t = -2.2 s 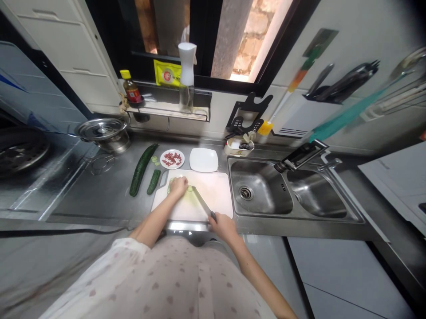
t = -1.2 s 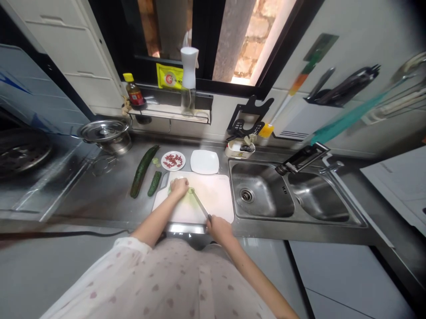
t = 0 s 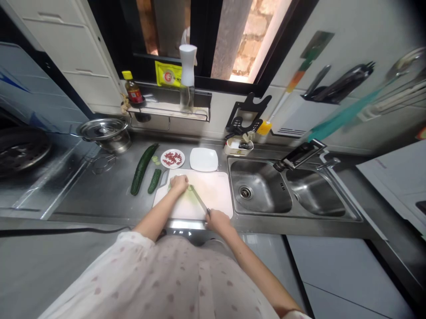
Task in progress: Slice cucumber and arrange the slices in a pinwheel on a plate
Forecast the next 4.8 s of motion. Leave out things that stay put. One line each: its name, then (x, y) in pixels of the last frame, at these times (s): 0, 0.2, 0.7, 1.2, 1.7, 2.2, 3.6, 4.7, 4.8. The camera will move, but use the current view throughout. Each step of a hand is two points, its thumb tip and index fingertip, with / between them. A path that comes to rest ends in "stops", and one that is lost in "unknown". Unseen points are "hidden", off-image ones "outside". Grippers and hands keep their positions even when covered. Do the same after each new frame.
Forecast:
cleaver with black handle: (200, 201) (201, 201) (201, 198) (202, 199) (202, 199) (203, 201) (206, 208) (226, 201) (227, 198)
thin cucumber slice: (190, 188) (189, 187) (190, 187) (189, 187) (189, 187) (190, 187) (192, 189) (172, 194) (171, 194)
left hand: (187, 184)/(187, 182) (187, 184)/(187, 182) (188, 184)/(187, 182) (189, 184)/(187, 182) (189, 184)/(187, 182) (188, 184)/(187, 182) (189, 186)/(189, 186) (168, 194)/(168, 194) (168, 193)/(169, 192)
right hand: (208, 215)/(209, 216) (208, 214)/(209, 215) (211, 210)/(211, 212) (210, 210)/(211, 212) (210, 211)/(211, 213) (210, 213)/(211, 214) (213, 220)/(214, 222) (228, 204)/(228, 207) (229, 201)/(230, 205)

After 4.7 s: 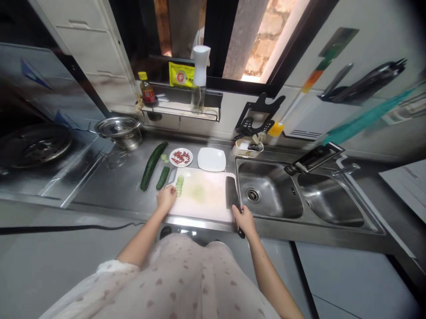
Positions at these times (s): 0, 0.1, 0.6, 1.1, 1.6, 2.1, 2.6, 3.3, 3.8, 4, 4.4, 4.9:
cleaver with black handle: (233, 201) (234, 199) (234, 195) (234, 190) stops
white square plate: (212, 159) (212, 159) (212, 159) (212, 159) (212, 159) (212, 158) (205, 177) (203, 188) stops
thin cucumber slice: (178, 192) (178, 192) hidden hidden hidden hidden hidden (178, 192) (178, 192) (178, 192) (178, 191) (196, 188)
left hand: (175, 192)/(175, 192) (176, 191)/(176, 190) (191, 179)/(191, 176) (198, 170)/(197, 169) (199, 169)/(200, 170) (198, 168)/(199, 170) (189, 189)/(189, 192) (186, 201)/(186, 202) (177, 197)/(175, 197) (177, 195)/(173, 194) (178, 191)/(175, 193) (197, 188)/(195, 188)
right hand: (234, 205)/(235, 209) (236, 203)/(236, 207) (234, 202)/(240, 204) (232, 187)/(236, 186) (224, 170)/(225, 170) unknown

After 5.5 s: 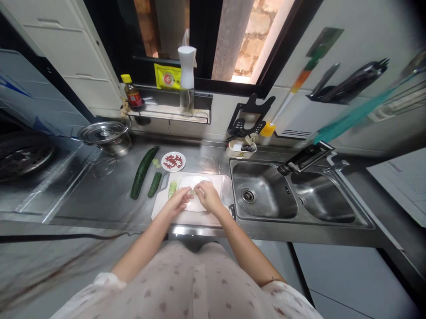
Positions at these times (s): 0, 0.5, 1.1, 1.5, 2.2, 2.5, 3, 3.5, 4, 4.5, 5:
thin cucumber slice: (192, 193) (194, 189) (195, 186) (196, 185) stops
left hand: (192, 187)/(192, 190) (194, 189)/(192, 183) (196, 187)/(195, 179) (193, 186)/(195, 179) (195, 185)/(196, 184) (195, 183)/(195, 182) (194, 181)/(195, 180) (194, 181)/(195, 179) (194, 180)/(195, 179) (172, 189)/(172, 186) (170, 197)/(166, 197)
right hand: (197, 189)/(195, 191) (197, 188)/(195, 190) (198, 186)/(197, 188) (199, 186)/(198, 188) (197, 189)/(197, 190) (197, 187)/(197, 187) (197, 186)/(196, 185) (197, 185)/(197, 185) (198, 186)/(197, 186) (202, 193)/(201, 193) (201, 197)/(199, 196)

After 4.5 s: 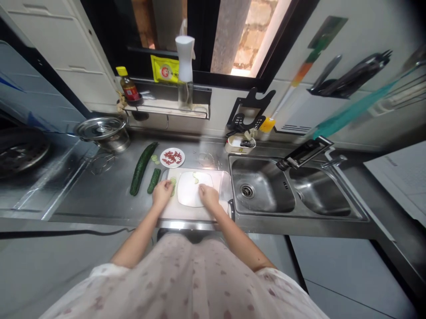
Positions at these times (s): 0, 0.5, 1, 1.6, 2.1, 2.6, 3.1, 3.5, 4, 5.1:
thin cucumber slice: (172, 191) (172, 191) (171, 190) (173, 191) (187, 189) (188, 191) (189, 189) (193, 186) (195, 180) (195, 176)
left hand: (171, 185)/(171, 182) (169, 193)/(165, 192) (170, 193)/(167, 193) (172, 190)/(171, 189) (185, 189)/(184, 187) (186, 185)/(189, 190) (190, 189)/(189, 183) (193, 188)/(192, 182) (193, 182)/(193, 179) (193, 178)/(193, 176)
right hand: (201, 188)/(200, 189) (200, 193)/(199, 191) (201, 197)/(199, 195) (197, 194)/(196, 190) (188, 188)/(186, 188) (191, 188)/(189, 189) (192, 189)/(190, 191) (195, 188)/(194, 190) (200, 179)/(198, 180) (200, 175)/(199, 176)

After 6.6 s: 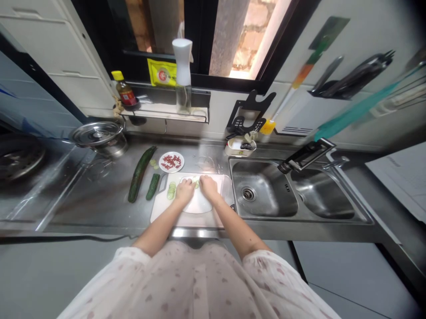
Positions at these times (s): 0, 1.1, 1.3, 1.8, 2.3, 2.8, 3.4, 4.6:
thin cucumber slice: hidden hidden hidden hidden hidden (170, 195) (169, 195) (193, 196)
left hand: (193, 188)/(196, 185) (193, 188)/(195, 186) (193, 188)/(195, 187) (192, 187)/(195, 188) (168, 189)/(169, 185) (165, 198)/(165, 196) (169, 195)/(167, 195) (192, 194)/(190, 192)
right hand: (200, 181)/(201, 181) (202, 182)/(201, 182) (203, 183)/(202, 183) (204, 190)/(203, 190) (220, 196)/(216, 194) (215, 199)/(212, 197) (214, 201)/(211, 200) (196, 194)/(195, 193)

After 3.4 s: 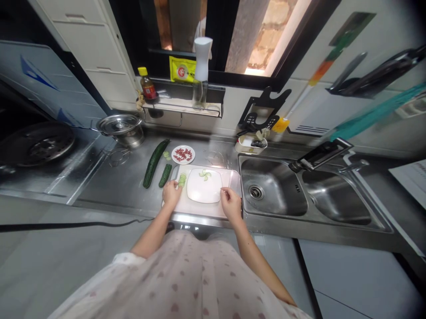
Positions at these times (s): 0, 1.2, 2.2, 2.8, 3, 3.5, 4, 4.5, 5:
thin cucumber slice: (180, 184) (204, 184) (207, 182) (207, 179) (208, 180) (211, 187) stops
left hand: (180, 185)/(178, 185) (204, 182)/(202, 180) (208, 181)/(206, 173) (209, 182)/(206, 171) (211, 183)/(209, 172) (211, 189)/(211, 181) (210, 187)/(212, 181) (211, 188)/(211, 186) (213, 185)/(213, 185)
right hand: (223, 191)/(220, 190) (207, 181)/(206, 181) (211, 182)/(209, 183) (212, 182)/(211, 185) (214, 183)/(213, 186) (215, 189)/(214, 190) stops

